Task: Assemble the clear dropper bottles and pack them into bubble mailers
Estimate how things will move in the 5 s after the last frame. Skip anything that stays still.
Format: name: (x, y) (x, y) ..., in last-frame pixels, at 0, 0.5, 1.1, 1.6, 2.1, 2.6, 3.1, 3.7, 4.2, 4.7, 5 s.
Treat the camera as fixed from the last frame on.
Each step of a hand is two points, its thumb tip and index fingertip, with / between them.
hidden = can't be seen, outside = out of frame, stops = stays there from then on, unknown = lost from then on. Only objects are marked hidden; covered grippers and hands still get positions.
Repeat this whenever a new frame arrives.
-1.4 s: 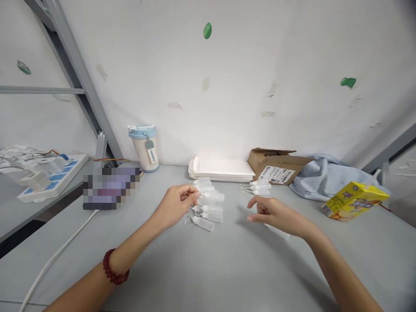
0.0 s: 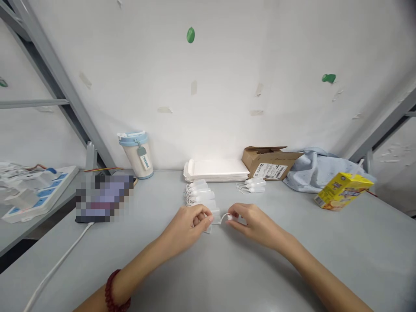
clear dropper bottle with white cap: (237, 220) (230, 221) (229, 218) (228, 219) (227, 221) (225, 225) (224, 226) (216, 222) (207, 220) stops
left hand: (212, 216)/(212, 222) (209, 212)/(209, 221) (213, 214)/(212, 226) (214, 215)/(212, 227) (215, 218)/(212, 229) (216, 221)/(213, 232) (214, 226)/(213, 230) (202, 223)/(201, 229) (192, 220)/(192, 227) (186, 219)/(187, 224) (184, 220)/(185, 228)
right hand: (229, 220)/(230, 220) (225, 223)/(224, 220) (224, 222)/(221, 216) (223, 223)/(221, 217) (223, 226)/(220, 222) (222, 229)/(221, 229) (219, 231)/(216, 228) (221, 228)/(218, 220) (227, 216)/(225, 219) (260, 193)/(254, 192) (266, 192)/(258, 189)

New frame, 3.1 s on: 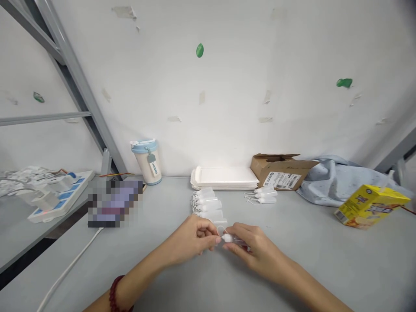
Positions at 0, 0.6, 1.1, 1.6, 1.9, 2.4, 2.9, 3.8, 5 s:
clear dropper bottle with white cap: (233, 239) (224, 234) (214, 232) stops
clear dropper bottle with white cap: (268, 200) (268, 200) (268, 200) (268, 200) (268, 200) (268, 203) (268, 207) (235, 222) (233, 225)
left hand: (222, 239)/(221, 243) (209, 234)/(208, 241) (199, 230)/(199, 238) (193, 228)/(194, 234) (191, 230)/(192, 239) (193, 225)/(192, 234) (203, 224)/(201, 234) (213, 217)/(212, 234) (216, 223)/(219, 237)
right hand: (227, 245)/(223, 241) (229, 241)/(226, 231) (235, 228)/(233, 232) (272, 204)/(265, 202) (279, 203)/(269, 199) (266, 203)/(266, 199) (267, 209)/(268, 208) (237, 229)/(232, 224) (237, 231)/(231, 226)

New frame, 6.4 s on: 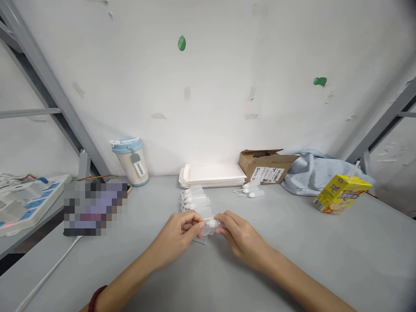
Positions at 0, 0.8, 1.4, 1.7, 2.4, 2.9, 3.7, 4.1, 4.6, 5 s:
clear dropper bottle with white cap: (215, 224) (195, 192) (195, 192) hidden hidden hidden hidden hidden hidden hidden
clear dropper bottle with white cap: (256, 194) (256, 194) (253, 199) (235, 202) (221, 216) (218, 220) (218, 220) (219, 221) (219, 223) (221, 224)
left hand: (205, 222)/(203, 232) (183, 189)/(185, 190) (174, 189)/(178, 188) (190, 201)/(193, 201) (206, 217)/(206, 227) stops
right hand: (220, 227)/(214, 222) (256, 197)/(249, 191) (254, 200)/(248, 198) (236, 204)/(231, 200) (226, 220)/(217, 212) (223, 225)/(214, 216) unknown

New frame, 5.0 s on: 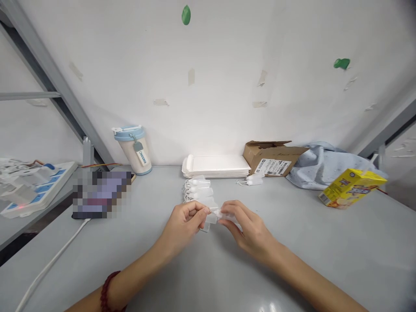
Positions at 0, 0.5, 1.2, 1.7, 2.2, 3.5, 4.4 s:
clear dropper bottle with white cap: (225, 215) (221, 216) (221, 215) (223, 213) (223, 217) (223, 220) (200, 190)
left hand: (210, 208)/(209, 220) (211, 211)/(205, 226) (211, 211)/(210, 220) (211, 209)/(210, 220) (212, 214)/(209, 225) (213, 220)/(210, 232) (191, 188)/(191, 189)
right hand: (226, 219)/(220, 214) (226, 221)/(220, 225) (226, 218)/(222, 220) (226, 218)/(223, 216) (226, 220)/(222, 220) (227, 222)/(224, 229) (259, 185)/(250, 177)

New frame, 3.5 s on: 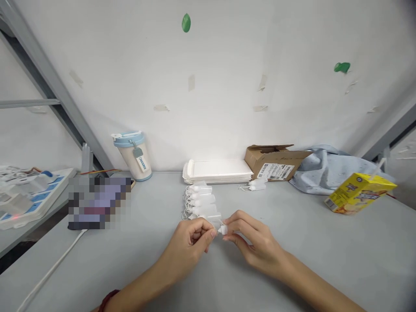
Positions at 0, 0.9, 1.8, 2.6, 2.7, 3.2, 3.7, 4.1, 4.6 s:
clear dropper bottle with white cap: (226, 230) (202, 197) hidden hidden hidden hidden hidden hidden hidden
clear dropper bottle with white cap: (258, 187) (258, 187) (258, 190) (257, 184) (252, 187) (235, 207) (231, 212) stops
left hand: (215, 230)/(213, 244) (191, 196)/(192, 197) (188, 194)/(188, 193) (190, 197)/(191, 194) (194, 200)/(194, 197) (205, 213)/(206, 209) (209, 219)/(212, 221) stops
right hand: (230, 233)/(227, 241) (261, 190)/(253, 183) (255, 194)/(253, 185) (257, 185)/(256, 182) (256, 186)/(255, 182) (241, 205)/(239, 199) (236, 211)/(233, 204) stops

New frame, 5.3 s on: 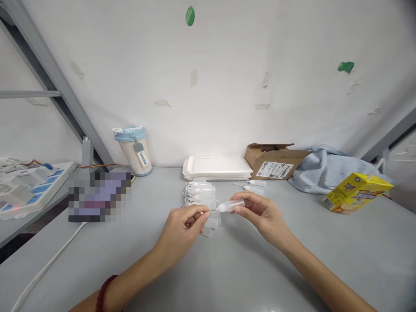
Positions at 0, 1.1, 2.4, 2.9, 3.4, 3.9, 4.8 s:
clear dropper bottle with white cap: (231, 205) (228, 214) (226, 215) (227, 213) (206, 242) (205, 246) (204, 236)
clear dropper bottle with white cap: (255, 190) (255, 190) (255, 190) (255, 190) (255, 190) (254, 191) (237, 197)
left hand: (209, 215)/(212, 219) (210, 220)/(212, 227) (211, 214)/(210, 231) (210, 214)/(208, 224) (192, 230)/(186, 242) (201, 250)/(196, 240) (209, 216)/(207, 212)
right hand: (236, 207)/(232, 202) (232, 213)/(224, 211) (230, 216)/(222, 211) (231, 217)/(223, 210) (248, 199)/(244, 192) (254, 197)/(250, 190) (246, 193)/(237, 194)

